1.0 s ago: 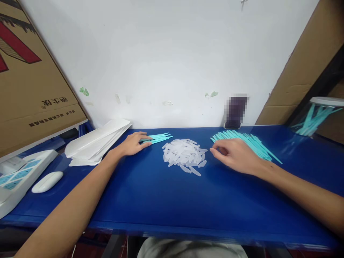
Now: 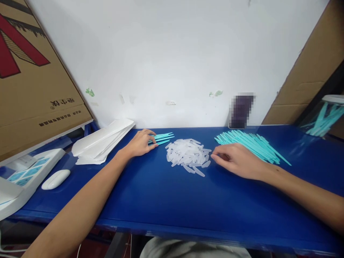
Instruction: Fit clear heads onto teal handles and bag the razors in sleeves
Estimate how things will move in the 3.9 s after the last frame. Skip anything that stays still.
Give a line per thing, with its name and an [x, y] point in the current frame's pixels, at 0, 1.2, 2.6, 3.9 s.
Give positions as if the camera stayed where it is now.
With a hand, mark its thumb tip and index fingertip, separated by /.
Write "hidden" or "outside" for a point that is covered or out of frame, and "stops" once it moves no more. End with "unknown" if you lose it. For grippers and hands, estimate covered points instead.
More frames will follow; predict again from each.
left hand: [159, 145]/[156, 146] [160, 143]/[160, 142] [160, 143]/[158, 137] [169, 149]/[166, 150]

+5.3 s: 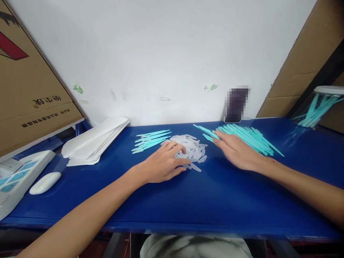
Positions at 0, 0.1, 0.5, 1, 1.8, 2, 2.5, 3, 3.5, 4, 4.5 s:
pair of teal razor handles: [212, 134] [211, 135] [210, 136] [208, 138] [206, 144] [206, 144] [209, 148] [215, 162] [207, 173] [204, 175] [204, 174]
clear razor head: hidden hidden [196, 176] [197, 178] [200, 176] [197, 175] [192, 181] [191, 184] [193, 182] [189, 179] [187, 180]
left hand: [186, 168]/[191, 163] [186, 168]/[189, 166] [192, 177]/[197, 177] [194, 181]/[200, 181] [190, 176]/[204, 182] [189, 176]/[205, 179] [189, 179]/[201, 182] [192, 187]/[195, 185] [194, 185]/[191, 181] [194, 184]/[187, 182] [185, 165]/[192, 161]
right hand: [212, 138]/[216, 146] [211, 140]/[214, 145] [210, 140]/[216, 148] [210, 142]/[211, 148] [207, 147]/[209, 150] [208, 146]/[211, 151] [211, 150]/[214, 153] [216, 163]/[228, 167] [211, 173]/[222, 177] [209, 172]/[222, 178] [209, 170]/[220, 176]

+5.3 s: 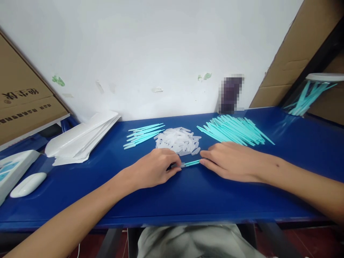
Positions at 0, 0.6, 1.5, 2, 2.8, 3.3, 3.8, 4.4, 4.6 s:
bunch of capped teal razors: [143, 135] [143, 135] [143, 135] [143, 135] [142, 134] [146, 131] [150, 125] [144, 126] [143, 126]
pair of teal razor handles: [197, 163] [197, 162] [198, 161] [188, 140] hidden hidden hidden hidden hidden
left hand: [180, 169]/[180, 169] [177, 166]/[179, 168] [183, 158]/[176, 165] [166, 138]/[158, 153] [136, 128]/[134, 131] [145, 136]/[141, 124] [145, 132]/[140, 133] [141, 130]/[139, 130] [141, 130]/[139, 130]
right hand: [201, 160]/[213, 167] [202, 160]/[214, 168] [195, 172]/[209, 173] [210, 122]/[204, 123] [226, 105]/[229, 111] [239, 96]/[239, 105] [162, 123]/[164, 121] [148, 131]/[145, 124] [145, 130]/[144, 125]

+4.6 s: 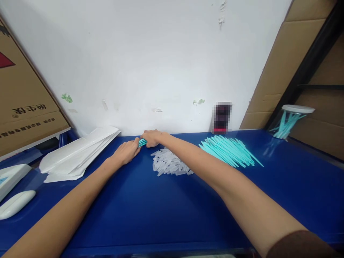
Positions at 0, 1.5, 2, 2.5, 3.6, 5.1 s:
bunch of capped teal razors: [142, 143] [203, 183] [218, 171] [209, 168] [190, 151] hidden
white packaging sleeve: [81, 149] [81, 149] [81, 149] [88, 151] [132, 152] [191, 158]
left hand: [140, 147]/[138, 146] [225, 138]/[232, 154] [145, 123]/[146, 131] [81, 122]/[92, 132] [149, 151]/[154, 139] [161, 153]/[175, 139]
right hand: [144, 147]/[143, 142] [188, 175]/[196, 187] [196, 183]/[210, 189] [191, 177]/[205, 181] [188, 156]/[193, 152] unknown

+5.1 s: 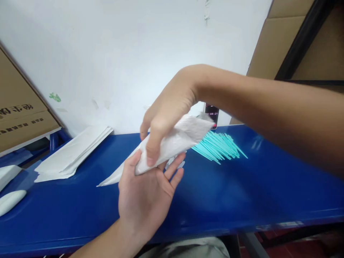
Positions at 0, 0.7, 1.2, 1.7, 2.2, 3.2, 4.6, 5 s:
white packaging sleeve: [161, 149] hidden hidden hidden [252, 140] stops
small bunch of teal razor handles: hidden hidden hidden hidden hidden hidden [181, 174] [188, 174]
left hand: [144, 148]/[159, 134] [151, 148]/[156, 150] [101, 136]/[100, 138] [114, 138]/[111, 134] [169, 165]/[172, 150] [179, 151]/[177, 139] [153, 151]/[145, 160] [155, 151]/[146, 160]

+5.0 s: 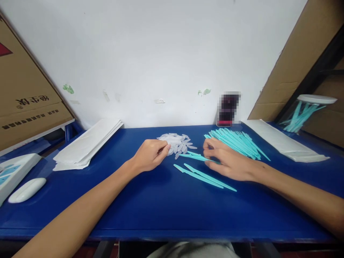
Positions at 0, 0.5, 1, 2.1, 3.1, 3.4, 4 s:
small bunch of teal razor handles: [203, 173] [205, 176] [204, 177] [198, 179] [196, 178] stops
left hand: [169, 147]/[159, 156] [174, 151]/[172, 156] [176, 165]/[178, 165] [177, 163]/[163, 171] [182, 172]/[184, 165] [181, 165]/[185, 167] [176, 163]/[187, 160]
right hand: [206, 162]/[214, 166] [207, 168]/[218, 172] [202, 173]/[208, 174] [194, 176]/[199, 174] [219, 149]/[223, 146] [220, 149]/[223, 149] [219, 154]/[222, 157]

